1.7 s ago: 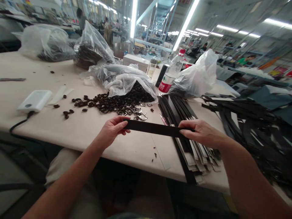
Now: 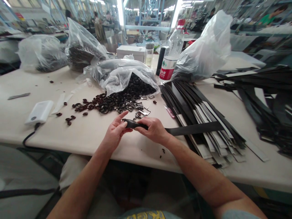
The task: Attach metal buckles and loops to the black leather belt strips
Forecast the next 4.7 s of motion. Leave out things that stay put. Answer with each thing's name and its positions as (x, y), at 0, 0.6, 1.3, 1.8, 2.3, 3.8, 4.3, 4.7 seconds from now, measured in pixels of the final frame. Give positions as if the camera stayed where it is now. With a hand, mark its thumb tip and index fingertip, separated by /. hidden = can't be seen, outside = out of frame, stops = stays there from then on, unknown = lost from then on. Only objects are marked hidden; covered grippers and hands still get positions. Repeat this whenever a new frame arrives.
black leather belt strip: (176, 131) (175, 129) (180, 131) (189, 134) (186, 133) (176, 135) (179, 138) (180, 140)
small black belt loop: hidden hidden hidden hidden hidden (122, 111) (127, 115) (134, 118)
left hand: (128, 122)/(128, 112) (134, 125)/(136, 124) (111, 119)/(110, 122) (133, 123)/(132, 125) (120, 105)/(121, 105) (123, 113)/(120, 105) (130, 118)/(125, 109) (133, 123)/(132, 114)
right hand: (135, 128)/(136, 126) (134, 127)/(137, 128) (143, 114)/(145, 117) (148, 110)/(149, 113) (150, 107)/(150, 109) (136, 123)/(137, 126) stops

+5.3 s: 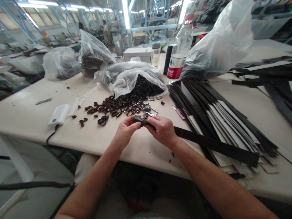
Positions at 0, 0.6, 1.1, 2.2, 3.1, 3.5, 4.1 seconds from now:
black leather belt strip: (188, 136) (187, 136) (198, 145) (200, 144) (193, 143) stops
metal buckle: hidden hidden hidden (142, 116) (133, 114) (135, 119) (143, 124)
left hand: (140, 123)/(139, 117) (143, 126)/(145, 125) (124, 115)/(123, 113) (139, 116)/(139, 117) (129, 119)/(128, 119) (131, 121)/(130, 122) (139, 127)/(138, 128)
right hand: (144, 124)/(146, 125) (143, 127)/(144, 127) (152, 117)/(154, 122) (158, 108)/(158, 113) (148, 122)/(150, 126) (147, 125)/(149, 130) (148, 126)/(148, 131)

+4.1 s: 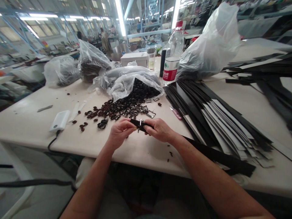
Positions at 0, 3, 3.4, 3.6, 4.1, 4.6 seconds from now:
black leather belt strip: (189, 142) (142, 124) (141, 135) (197, 150) (186, 144) (170, 135)
metal buckle: (140, 125) hidden hidden (142, 134) (140, 134) (132, 127)
right hand: (146, 127)/(145, 132) (139, 131)/(141, 131) (141, 142)/(144, 139) (141, 137)/(143, 138) (140, 137)/(142, 140) (135, 152)/(134, 156)

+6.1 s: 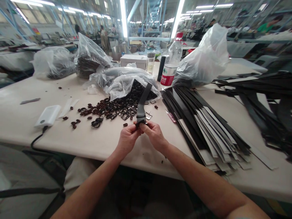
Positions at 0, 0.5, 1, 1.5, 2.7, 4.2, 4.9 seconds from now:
black leather belt strip: (142, 101) (147, 98) (147, 98) (143, 101) (139, 104) (137, 105) (127, 112)
metal buckle: (141, 123) hidden hidden hidden (140, 133) (140, 135) (140, 137)
small black belt loop: (141, 116) (148, 110) (148, 109) (143, 114) hidden (138, 122) (137, 123)
left hand: (144, 130)/(143, 134) (124, 121)/(122, 122) (109, 120)/(110, 119) (124, 120)/(122, 121) (138, 129)/(139, 123) (136, 125)/(130, 122) (136, 123)/(138, 121)
right hand: (140, 124)/(137, 127) (148, 115)/(145, 118) (147, 114)/(147, 119) (141, 120)/(142, 124) (137, 128)/(139, 133) (137, 128)/(136, 130) (136, 131)/(134, 133)

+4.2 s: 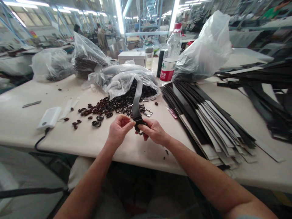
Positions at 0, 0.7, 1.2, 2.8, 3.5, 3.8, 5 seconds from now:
black leather belt strip: (136, 102) (126, 110) (129, 109) (192, 79) (270, 105) (275, 110) hidden
left hand: (136, 123)/(130, 120) (136, 121)/(138, 119) (137, 127)/(140, 120) unknown
right hand: (137, 125)/(136, 128) (136, 129)/(135, 131) (137, 125)/(135, 129) (208, 108)/(203, 102) (272, 119)/(290, 116) (280, 131)/(276, 124) (229, 104)/(230, 106)

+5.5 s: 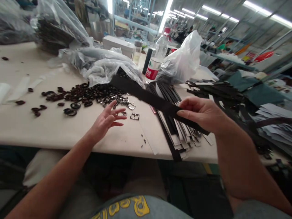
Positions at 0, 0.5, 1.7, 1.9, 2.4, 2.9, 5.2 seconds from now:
black leather belt strip: (157, 102) (144, 114) (157, 119) (166, 118) (169, 119) (172, 120) hidden
left hand: (115, 115)/(119, 101) (115, 112)/(114, 107) (121, 114)/(123, 114) (116, 122)/(118, 132) (103, 115)/(100, 116) (112, 123)/(113, 112) (48, 85)/(46, 81)
right hand: (176, 113)/(179, 111) (161, 105)/(162, 103) (122, 117)/(124, 117) (131, 108)/(133, 109) (135, 105)/(137, 105) (137, 103)/(138, 103) unknown

